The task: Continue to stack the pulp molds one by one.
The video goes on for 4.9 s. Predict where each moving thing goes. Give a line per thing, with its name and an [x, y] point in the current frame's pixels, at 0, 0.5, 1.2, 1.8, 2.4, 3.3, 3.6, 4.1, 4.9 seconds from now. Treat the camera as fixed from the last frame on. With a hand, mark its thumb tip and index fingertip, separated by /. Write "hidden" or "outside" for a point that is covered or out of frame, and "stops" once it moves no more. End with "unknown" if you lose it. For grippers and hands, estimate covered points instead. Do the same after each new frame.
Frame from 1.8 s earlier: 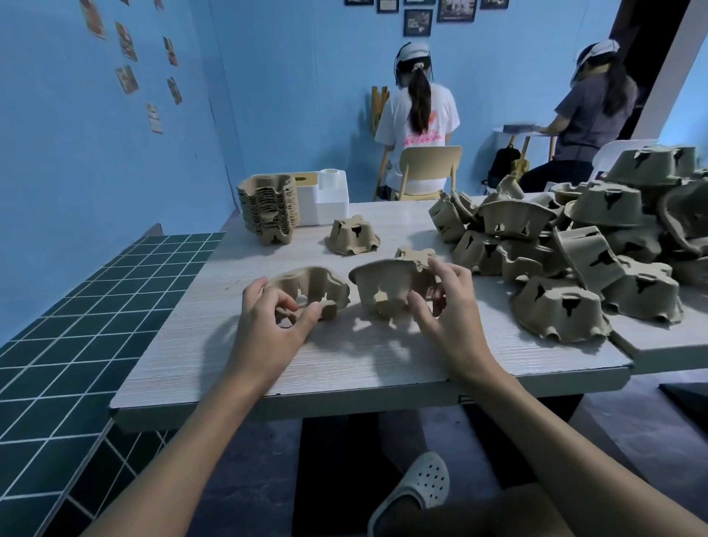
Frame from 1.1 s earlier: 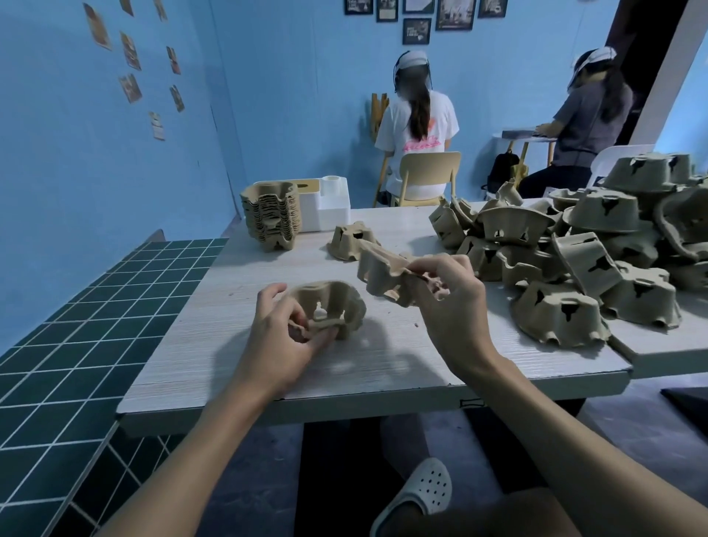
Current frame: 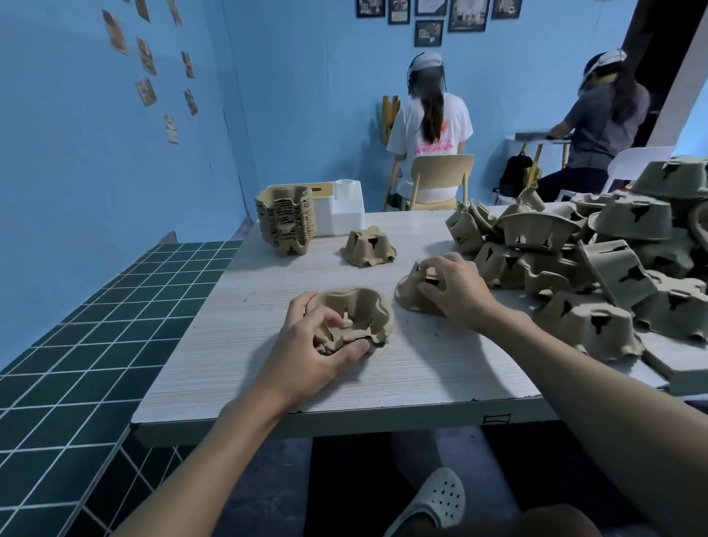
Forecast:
brown pulp mold (stack base): [351, 323] [353, 322] [353, 322] [349, 327] [336, 308] [342, 308] [343, 310] [347, 311] [438, 324]
brown pulp mold: [424, 289] [391, 286] [406, 288] [347, 295] hidden hidden hidden hidden hidden
brown pulp mold: [368, 247] [368, 247] [368, 247] [368, 247] [367, 246] [404, 265] [429, 284] [442, 291] hidden
left hand: [372, 353]/[347, 332] [374, 346]/[342, 301] [364, 343]/[336, 296] [366, 347]/[299, 262] [352, 329]/[335, 329] [355, 328]/[341, 326] [353, 330]/[342, 322] [356, 333]/[346, 325] [455, 358]/[410, 272]
right hand: [419, 284]/[420, 266] [417, 268]/[413, 268] [399, 313]/[405, 260] [362, 286]/[362, 263] [360, 251]/[371, 235] [405, 250]/[421, 252] [453, 271]/[442, 289] [445, 307]/[458, 291] [494, 318]/[503, 287]

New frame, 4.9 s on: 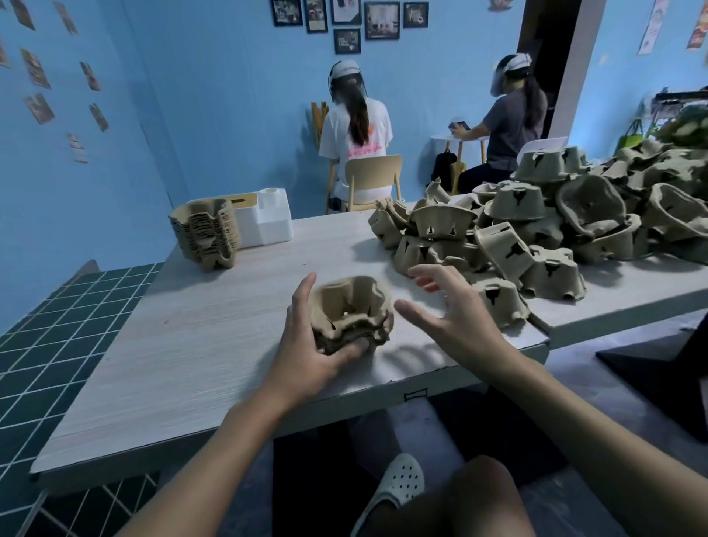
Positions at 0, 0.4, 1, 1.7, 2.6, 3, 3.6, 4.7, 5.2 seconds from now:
brown pulp mold (stack base): [351, 317] [351, 320] [322, 315] [326, 313] [325, 313] [328, 314] [336, 314] stops
brown pulp mold: [498, 302] [479, 298] [422, 312] [376, 293] [393, 276] [371, 237] hidden hidden hidden
brown pulp mold: [504, 250] [504, 250] [504, 250] [504, 250] [504, 250] [504, 250] [504, 250] [406, 295] [412, 299]
left hand: [367, 346]/[321, 272] [360, 347]/[342, 318] [337, 339]/[312, 318] [340, 335]/[315, 314] [337, 333]/[304, 305] [350, 334]/[291, 278] [352, 341]/[316, 279] [346, 342]/[326, 314] [354, 344]/[326, 311]
right hand: [394, 304]/[406, 275] [457, 306]/[472, 283] [410, 299]/[439, 300] [377, 293]/[381, 256] [390, 289]/[408, 280] [374, 262]/[388, 256] [400, 268]/[407, 265] [423, 267]/[416, 282] [416, 330]/[422, 309]

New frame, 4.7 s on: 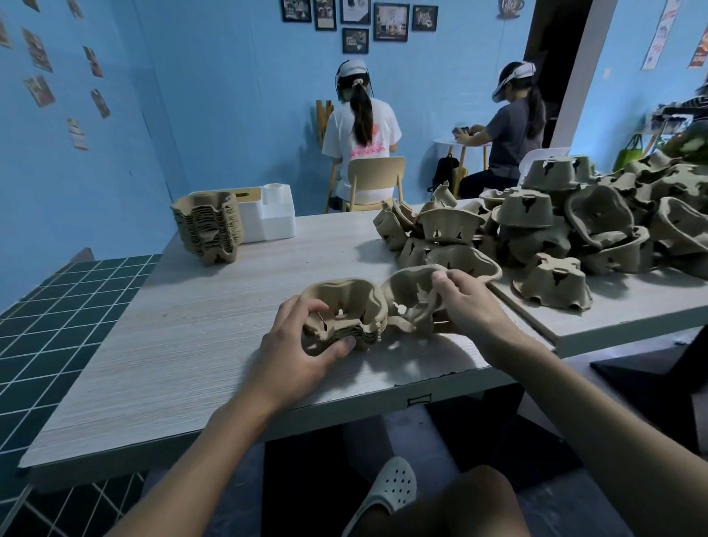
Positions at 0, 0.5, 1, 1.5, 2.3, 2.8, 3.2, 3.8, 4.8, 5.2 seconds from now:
brown pulp mold: [415, 298] [420, 302] [387, 264] hidden hidden hidden hidden hidden hidden hidden
brown pulp mold: [464, 264] [464, 264] [464, 264] [464, 264] [435, 270] [345, 284] hidden hidden hidden hidden
brown pulp mold: [450, 225] [450, 225] [450, 225] [450, 225] [450, 225] [450, 225] [450, 225] [437, 212] [423, 284] [429, 264]
left hand: [351, 343]/[332, 314] [359, 346]/[332, 311] [355, 349]/[306, 276] [357, 348]/[304, 267] [348, 347]/[322, 294] [361, 348]/[306, 273] [362, 347]/[331, 282] [356, 337]/[334, 300] stops
right hand: [432, 270]/[424, 285] [421, 334]/[428, 313] [399, 287]/[412, 283] [406, 289]/[417, 268] [439, 290]/[444, 285] [381, 304]/[376, 297] [406, 296]/[386, 289] [428, 226]/[436, 196] [416, 312]/[421, 284] [427, 293]/[427, 292]

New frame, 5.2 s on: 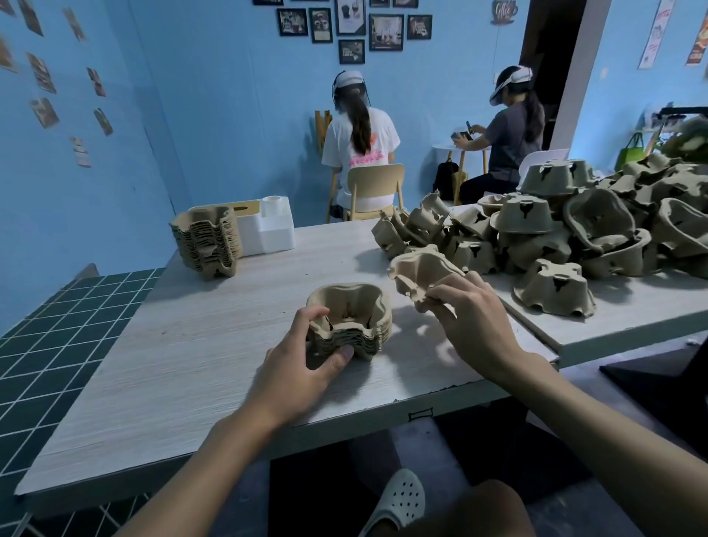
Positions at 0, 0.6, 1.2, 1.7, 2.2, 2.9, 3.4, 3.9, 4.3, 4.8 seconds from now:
brown pulp mold (stack base): [348, 321] [367, 294] [358, 280] [348, 278] [348, 278] [347, 280] [349, 279] [349, 286] [347, 275] [347, 274]
brown pulp mold: [426, 275] [365, 258] hidden hidden hidden hidden hidden hidden hidden hidden
brown pulp mold: hidden hidden [410, 262] [405, 245] [390, 250] [396, 249] [388, 223] [351, 246] hidden hidden
left hand: [353, 352]/[332, 313] [380, 314]/[330, 245] [368, 303]/[353, 269] [356, 297]/[340, 265] [356, 298]/[338, 263] [355, 303]/[333, 262] [357, 299]/[330, 259] [359, 300]/[300, 228] [359, 298]/[315, 226] [357, 298]/[337, 266]
right hand: [426, 304]/[426, 303] [410, 272]/[391, 266] [396, 268]/[407, 258] [402, 250]/[407, 242] [384, 268]/[390, 244] [412, 262]/[413, 247] [410, 245]/[416, 234] [376, 266]/[383, 252] [381, 249]/[388, 245] [408, 223]/[413, 210]

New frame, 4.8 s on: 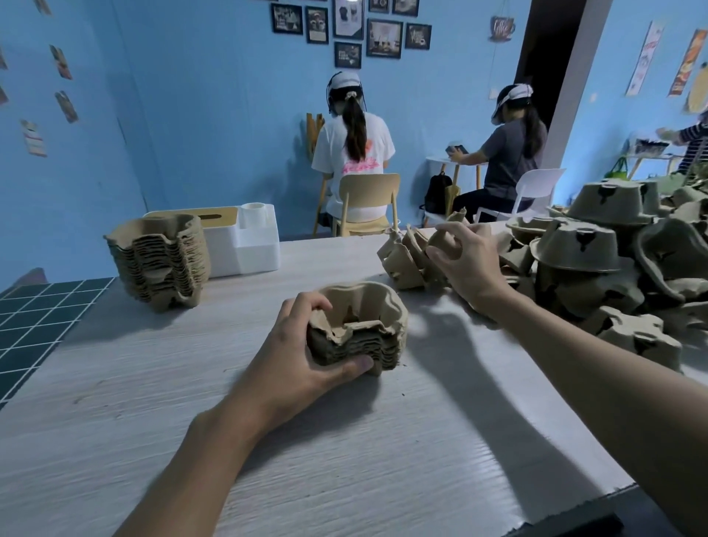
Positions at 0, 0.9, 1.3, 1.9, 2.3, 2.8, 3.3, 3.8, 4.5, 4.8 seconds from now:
brown pulp mold (stack base): [356, 326] [354, 328] [353, 327] [351, 330] [351, 326] [355, 324] [346, 321] [336, 318] [341, 322] [353, 334]
brown pulp mold: [451, 244] [443, 314] [441, 316] [377, 269] hidden hidden hidden hidden hidden hidden
brown pulp mold: [418, 250] [418, 250] [418, 250] [418, 250] [418, 250] [433, 264] [415, 282] [413, 269] [408, 258] [352, 288]
left hand: [372, 366]/[340, 311] [366, 363]/[334, 312] [365, 364]/[334, 313] [364, 365]/[297, 260] [367, 364]/[301, 252] [368, 360]/[339, 307] [358, 359]/[329, 308] [347, 357]/[320, 308] [354, 364]/[321, 283] [365, 370]/[286, 252]
right hand: [428, 248]/[434, 231] [442, 326]/[456, 313] [463, 346]/[459, 334] [402, 313]/[401, 297] [411, 287]/[414, 279] [421, 283]/[419, 262] [387, 302]/[411, 310] [402, 310]/[413, 307] [418, 273]/[413, 260] [394, 287]/[385, 281]

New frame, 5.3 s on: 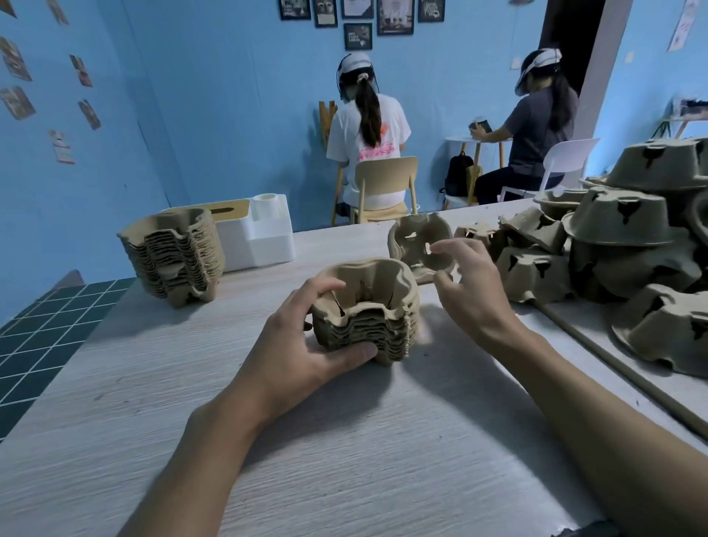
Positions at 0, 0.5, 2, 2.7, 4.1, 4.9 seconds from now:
brown pulp mold (stack base): [366, 309] [348, 302] [373, 325] [484, 298] [561, 348] [561, 366]
brown pulp mold: [664, 327] [664, 327] [664, 327] [664, 327] [614, 247] [520, 283]
left hand: [378, 358]/[354, 287] [362, 342]/[332, 287] [386, 369]/[351, 274] [523, 340]/[456, 278] [606, 402]/[512, 323] [600, 401]/[507, 305]
right hand: [439, 272]/[425, 251] [383, 253]/[404, 239] [438, 296]/[408, 285] [529, 260]/[501, 248] [689, 254]/[700, 199] [596, 333]/[602, 236]

